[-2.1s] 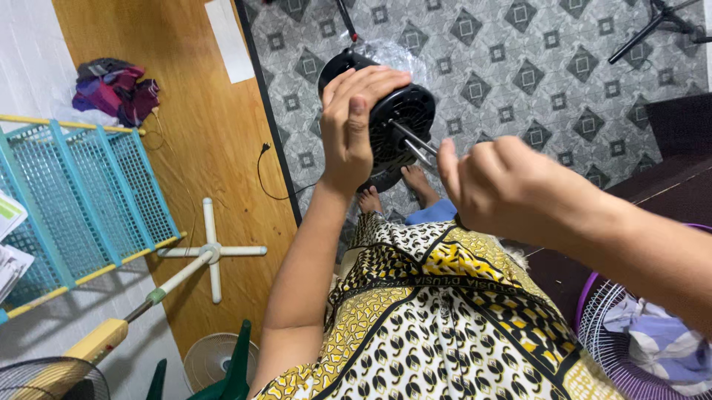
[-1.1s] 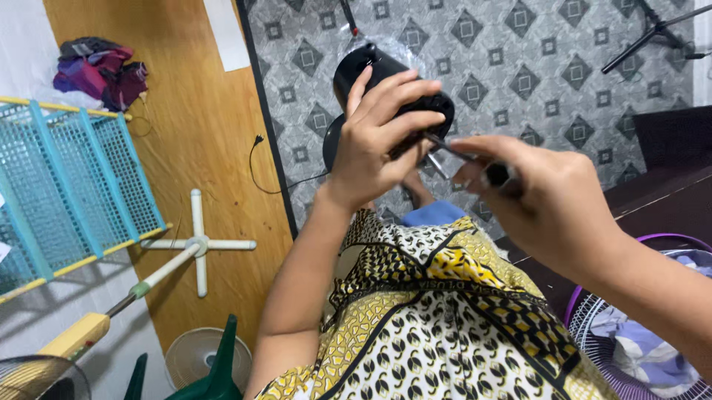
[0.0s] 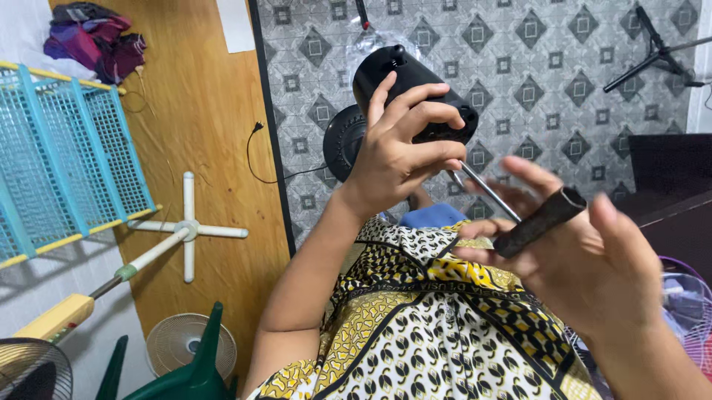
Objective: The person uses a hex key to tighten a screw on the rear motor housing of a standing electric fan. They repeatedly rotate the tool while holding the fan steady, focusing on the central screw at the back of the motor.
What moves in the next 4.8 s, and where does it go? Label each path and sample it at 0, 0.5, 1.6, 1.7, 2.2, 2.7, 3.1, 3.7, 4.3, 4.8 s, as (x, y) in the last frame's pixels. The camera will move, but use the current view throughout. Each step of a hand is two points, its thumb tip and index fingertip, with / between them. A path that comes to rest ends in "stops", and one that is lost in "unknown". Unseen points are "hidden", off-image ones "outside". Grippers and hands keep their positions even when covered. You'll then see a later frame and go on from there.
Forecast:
T-handle socket screwdriver: (514, 218) (504, 193) (526, 199) (520, 201) (516, 199) (483, 177) (530, 195) (507, 167) (507, 195) (494, 191)
black standing fan without blades: (412, 98) (417, 98) (427, 93) (430, 91) (434, 87) (438, 95) (439, 100) (432, 98) stops
left hand: (460, 172)/(456, 155) (405, 93)/(444, 86) (413, 100)/(457, 87) (415, 101)/(458, 86) (420, 101)/(462, 86) (422, 102)/(460, 87) (422, 108)/(461, 89) (462, 148)/(477, 131) (478, 135)/(477, 123) (442, 149)/(454, 121)
right hand: (563, 220)/(512, 159) (483, 187)/(467, 193) (517, 195)/(497, 198) (510, 197)/(491, 201) (509, 197)/(490, 200) (515, 201)/(512, 177) (515, 196)/(509, 186) (518, 199)/(514, 155) (505, 214)/(525, 152) (498, 214)/(509, 206)

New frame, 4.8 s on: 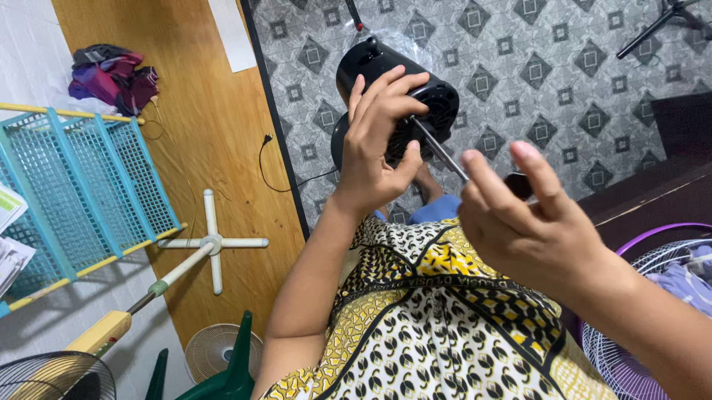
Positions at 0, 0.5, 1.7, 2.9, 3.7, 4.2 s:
T-handle socket screwdriver: (469, 181) (464, 202) (534, 181) hidden (413, 177) (404, 177)
black standing fan without blades: (397, 94) (391, 109) (396, 130) (334, 129) (338, 105) (333, 96)
left hand: (415, 144)/(420, 116) (419, 147)/(423, 134) (400, 164)/(394, 136) (318, 168)/(308, 144) (351, 148)/(321, 128) (351, 137)/(320, 120)
right hand: (474, 203)/(485, 195) (490, 220)/(534, 153) (549, 200)/(535, 192) (590, 130)/(577, 104) (440, 203)/(406, 169) (422, 196)/(401, 165)

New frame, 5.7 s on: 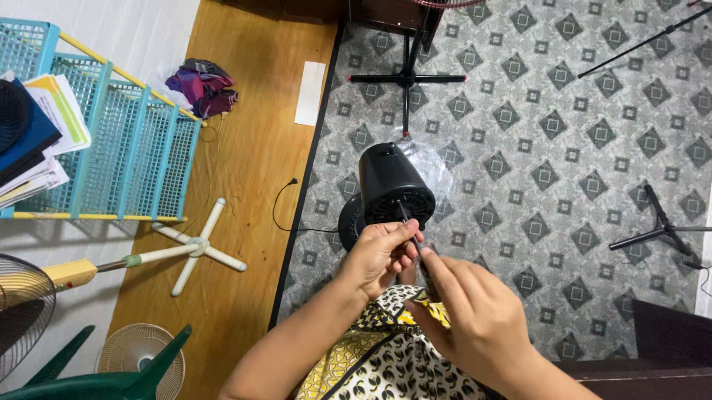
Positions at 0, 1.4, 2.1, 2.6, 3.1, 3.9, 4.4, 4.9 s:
T-handle socket screwdriver: (421, 249) (436, 253) (432, 252) (434, 245) (438, 231) (434, 251) (435, 251) (420, 239)
black standing fan without blades: (395, 187) (395, 187) (399, 194) (396, 196) (405, 175) (385, 192) (370, 206) (370, 205)
left hand: (410, 223)/(414, 239) (413, 235)/(418, 243) (397, 213)/(409, 186) (379, 245)/(354, 182) (404, 222)/(390, 206) (401, 244)/(392, 231) (375, 234)/(368, 191) (372, 226)/(367, 198)
right hand: (425, 292)/(426, 248) (437, 273)/(434, 245) (450, 286)/(433, 257) (457, 274)/(431, 243) (460, 259)/(435, 227) (440, 264)/(433, 246) (433, 259)/(428, 246) (457, 260)/(428, 231)

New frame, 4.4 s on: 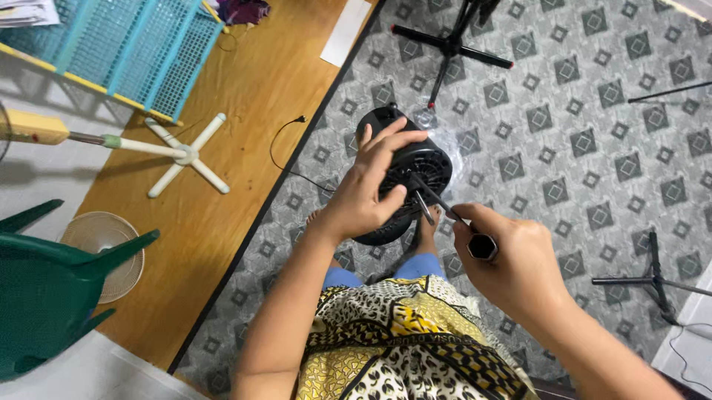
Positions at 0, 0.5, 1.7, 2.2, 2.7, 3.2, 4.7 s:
T-handle socket screwdriver: (464, 224) (454, 205) (491, 203) (461, 175) (514, 182) (514, 183) (513, 154)
black standing fan without blades: (405, 158) (404, 157) (412, 141) (411, 138) stops
left hand: (403, 187)/(416, 134) (402, 179)/(411, 143) (412, 163)/(431, 124) (409, 159)/(429, 119) (420, 156)/(437, 122) (421, 155)/(436, 121) (426, 161)/(431, 132)
right hand: (460, 233)/(457, 217) (489, 239)/(467, 198) (483, 208)/(475, 202) (502, 207)/(472, 174) (509, 189)/(508, 178) (505, 191)/(498, 182) (529, 182)/(511, 145)

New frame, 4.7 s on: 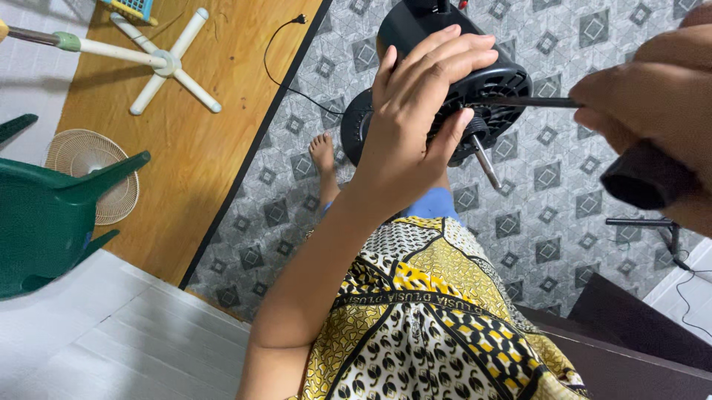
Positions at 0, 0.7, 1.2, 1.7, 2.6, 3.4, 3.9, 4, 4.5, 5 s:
T-handle socket screwdriver: (584, 107) (540, 52) (510, 174) (505, 51) (498, 151) (607, 156) (539, 216) (540, 214) (530, 179) (608, 172)
black standing fan without blades: (454, 71) (459, 71) (456, 70) (455, 74) (445, 75) (464, 76) (465, 72) (465, 71) (458, 67) (467, 66)
left hand: (465, 109)/(481, 68) (472, 119)/(482, 74) (468, 114)/(481, 70) (470, 120)/(483, 77) (465, 117)/(471, 73) (470, 129)/(485, 78) (461, 122)/(483, 74) (463, 123)/(484, 75) (463, 112)/(480, 67) (461, 119)/(459, 76)
right hand: (597, 146)/(585, 94) (534, 60)/(538, 46) (588, 139)/(577, 112) (552, 75)/(540, 57) (576, 134)/(578, 115) (589, 169)/(580, 156) (532, 211)/(536, 202) (531, 208)/(537, 201) (574, 208)/(562, 163) (595, 176)/(587, 168)

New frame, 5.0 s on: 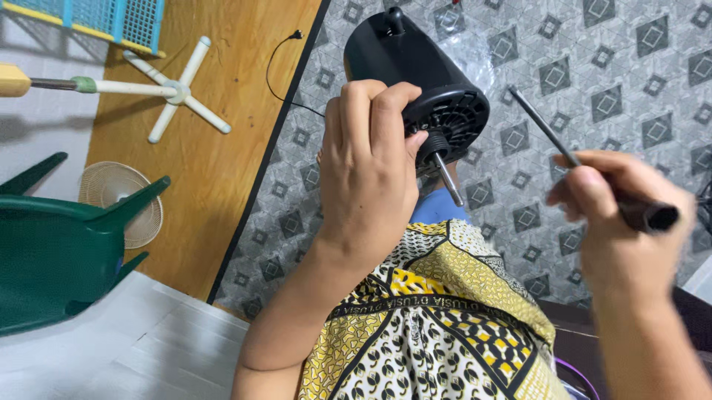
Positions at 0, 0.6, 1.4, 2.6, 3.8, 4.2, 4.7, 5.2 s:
T-handle socket screwdriver: (581, 169) (511, 170) (521, 208) (519, 227) (502, 207) (496, 206) (501, 211) (494, 196)
black standing fan without blades: (416, 84) (415, 92) (425, 83) (422, 90) (427, 83) stops
left hand: (420, 134)/(406, 97) (414, 143)/(400, 111) (407, 139)/(426, 111) (395, 167)/(367, 118) (433, 148)/(381, 83) (431, 147)/(379, 85) (434, 148)/(381, 83) (430, 142)/(376, 81)
right hand: (568, 175)/(560, 167) (520, 166)/(509, 172) (512, 206)/(512, 203) (520, 231)/(520, 226) (497, 210)/(503, 205) (494, 210)/(500, 205) (499, 212)/(496, 195) (505, 206)/(500, 183)

